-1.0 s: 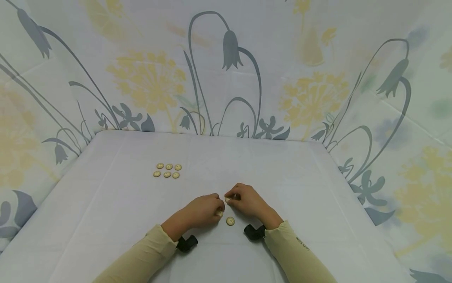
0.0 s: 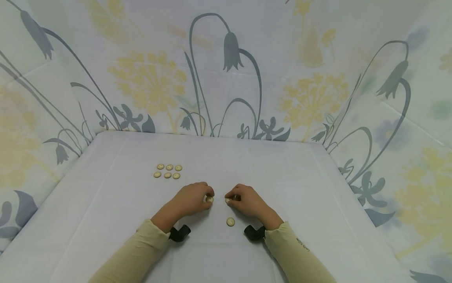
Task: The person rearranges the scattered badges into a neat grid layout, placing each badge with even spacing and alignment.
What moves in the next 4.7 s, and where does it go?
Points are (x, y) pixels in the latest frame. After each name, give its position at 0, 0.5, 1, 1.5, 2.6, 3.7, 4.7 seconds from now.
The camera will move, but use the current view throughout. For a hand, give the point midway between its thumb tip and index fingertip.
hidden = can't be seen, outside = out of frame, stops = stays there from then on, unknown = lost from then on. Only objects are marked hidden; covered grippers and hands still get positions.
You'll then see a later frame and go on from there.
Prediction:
round gold badge: (210, 200) (200, 190) (191, 185) (181, 181) (166, 180) (155, 181) hidden
left hand: (214, 200) (204, 191) (195, 185) (186, 181) (169, 180) (158, 183) (159, 181)

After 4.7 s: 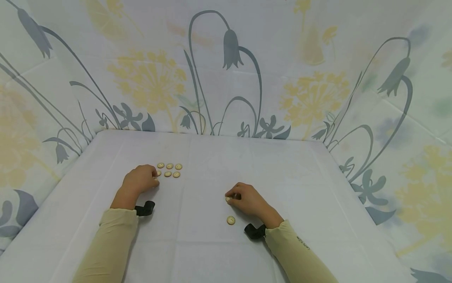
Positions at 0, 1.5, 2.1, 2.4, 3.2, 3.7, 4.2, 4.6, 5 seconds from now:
round gold badge: (231, 220) (231, 220) (231, 220) (231, 220) (231, 220) (230, 222) (229, 221) (226, 217) (221, 210)
left hand: (159, 180) (207, 186) (222, 198) (227, 205) (234, 220) (233, 222) (232, 221) (230, 218) (226, 210)

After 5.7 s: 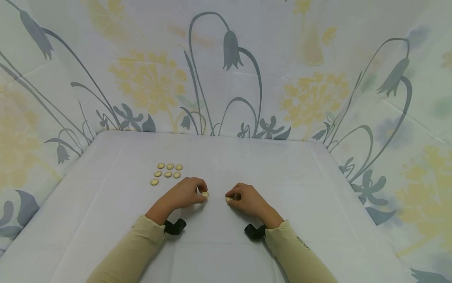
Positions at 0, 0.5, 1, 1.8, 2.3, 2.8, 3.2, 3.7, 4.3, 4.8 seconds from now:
round gold badge: (205, 194) (191, 186) (182, 182) (172, 180) (168, 180) stops
round gold badge: (229, 200) (229, 200) (229, 200) (229, 200) (229, 200) (228, 199) (225, 197) (213, 191) (201, 189) (192, 186)
left hand: (208, 195) (195, 187) (186, 183) (175, 180) (171, 180) stops
right hand: (229, 199) (229, 199) (229, 199) (229, 199) (229, 199) (229, 200) (225, 197) (214, 190) (202, 188) (194, 186)

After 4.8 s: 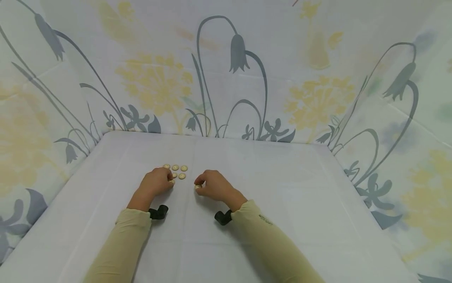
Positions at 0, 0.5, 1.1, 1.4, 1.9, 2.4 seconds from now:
round gold badge: (198, 187) (191, 184) (183, 183) (180, 183) stops
right hand: (199, 187) (191, 184) (183, 182) stops

